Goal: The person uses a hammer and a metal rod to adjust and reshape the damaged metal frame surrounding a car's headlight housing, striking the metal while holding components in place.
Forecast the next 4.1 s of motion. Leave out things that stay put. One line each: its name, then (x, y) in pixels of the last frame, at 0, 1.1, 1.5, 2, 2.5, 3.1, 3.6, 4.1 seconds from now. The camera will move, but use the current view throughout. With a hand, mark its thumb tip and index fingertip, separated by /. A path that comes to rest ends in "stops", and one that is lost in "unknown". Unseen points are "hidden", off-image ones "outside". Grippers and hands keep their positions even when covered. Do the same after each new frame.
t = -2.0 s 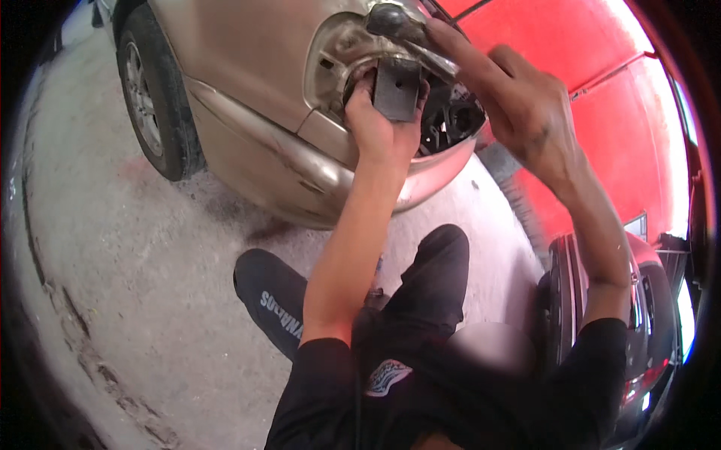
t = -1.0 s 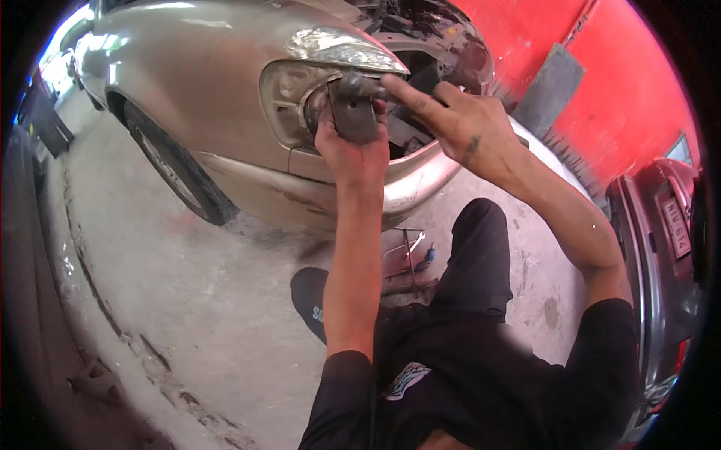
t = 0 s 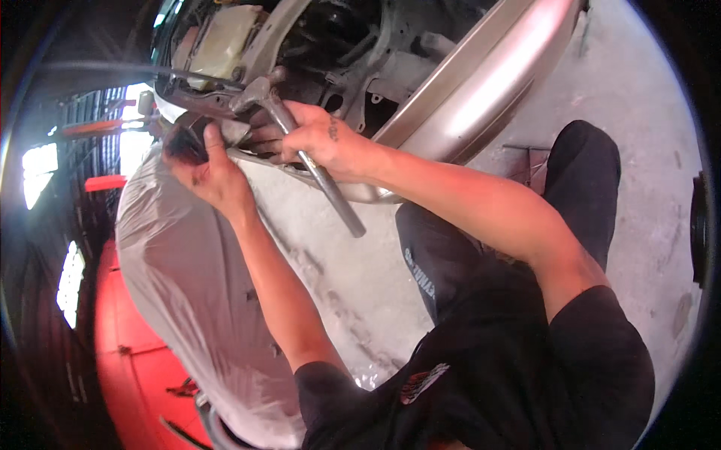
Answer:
ball-peen hammer with metal handle: (302, 146) (322, 167) (341, 179) (384, 131) (386, 143) (373, 127) (361, 125) (350, 143)
steel dolly block: (191, 139) (210, 156) (285, 219) (305, 164) (291, 174) (308, 214) (410, 252) (364, 259)
left hand: (209, 127)/(178, 125) (214, 143)/(195, 151) (256, 229)/(263, 199) (284, 178)/(282, 147) (272, 195)/(269, 164) (281, 230)/(286, 198) (392, 251)/(401, 241) (351, 264)/(351, 247)
right hand: (280, 146)/(255, 124) (296, 149)/(282, 136) (305, 147)/(286, 144) (352, 121)/(335, 104) (372, 148)/(364, 126) (356, 120)/(339, 105) (352, 116)/(323, 98) (335, 129)/(311, 126)

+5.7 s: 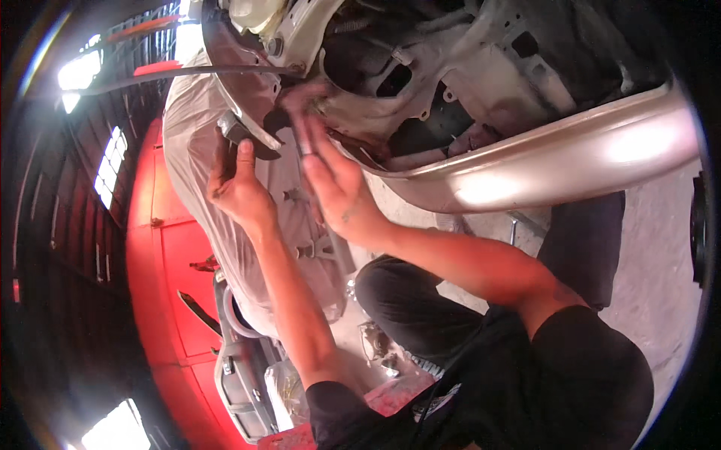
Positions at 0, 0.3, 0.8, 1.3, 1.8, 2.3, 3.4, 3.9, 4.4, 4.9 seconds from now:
ball-peen hammer with metal handle: (308, 152) (299, 152) (311, 162) (329, 170) (321, 182) (354, 174) (305, 176) (319, 172) (317, 175) (311, 177)
right hand: (309, 158)/(310, 116) (314, 160)/(313, 123) (309, 157)/(305, 126) (309, 140)/(295, 119) (309, 155)/(307, 122) (346, 153)/(331, 141) (304, 123)/(294, 155) (313, 127)/(302, 159) (317, 122)/(305, 157) (312, 123)/(299, 158)

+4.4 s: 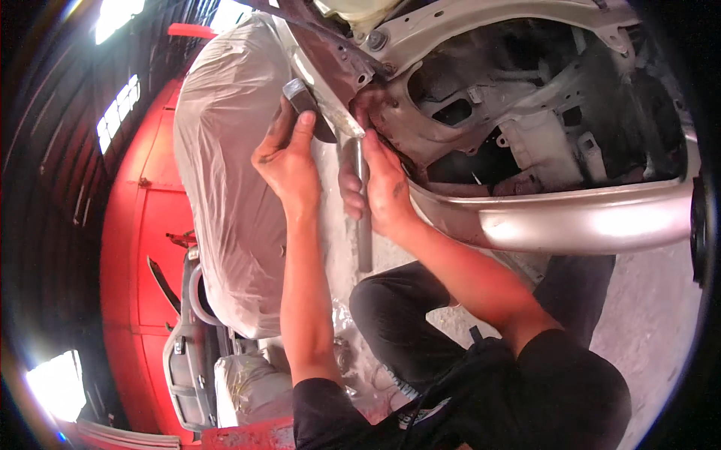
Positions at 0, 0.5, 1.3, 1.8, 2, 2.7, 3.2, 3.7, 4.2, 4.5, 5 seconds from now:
ball-peen hammer with metal handle: (363, 174) (356, 175) (399, 169) (382, 180) (381, 176) (398, 186) (421, 194) (408, 181) (398, 183) (404, 176) (401, 185)
right hand: (380, 124)/(356, 154) (373, 123)/(348, 153) (392, 166)/(389, 137) (379, 157)/(369, 126) (378, 158)/(376, 119) (392, 160)/(373, 149) (402, 147)/(394, 160) (385, 138)/(373, 147) (390, 135)/(376, 140) (388, 135)/(370, 132) (398, 148)/(380, 129)

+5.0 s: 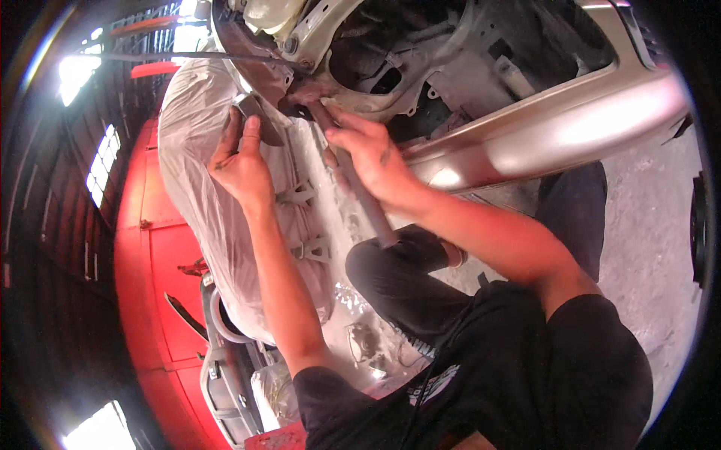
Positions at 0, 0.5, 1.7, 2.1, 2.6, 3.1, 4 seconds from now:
ball-peen hammer with metal handle: (342, 160) (335, 159) (361, 169) (325, 150) (327, 145) (323, 144) (325, 139)
steel dolly block: (257, 118) (262, 113) (239, 165) (238, 143) stops
left hand: (253, 119)/(236, 110) (252, 121)/(234, 112) (266, 135)/(252, 129) (269, 109)/(256, 104) (268, 114)/(254, 110) (271, 114)/(256, 109) (274, 114)/(260, 109)
right hand: (328, 130)/(315, 119) (316, 127)/(303, 130) (344, 153)/(342, 140) (315, 145)/(321, 105) stops

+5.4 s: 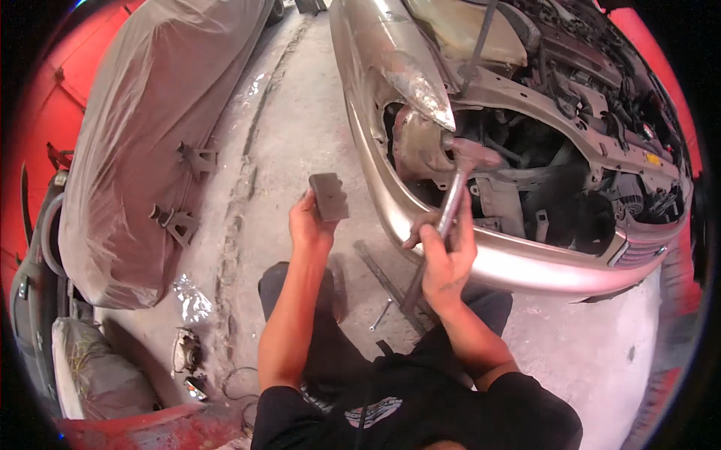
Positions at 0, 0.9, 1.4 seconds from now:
ball-peen hammer with metal handle: (447, 211) (434, 190) (439, 193)
steel dolly block: (329, 197) (358, 310) (411, 289)
left hand: (313, 184)/(323, 176) (357, 299)/(356, 297) (353, 182)/(346, 163)
right hand: (429, 226)/(458, 181) (444, 229)/(455, 179) (446, 230)/(452, 185)

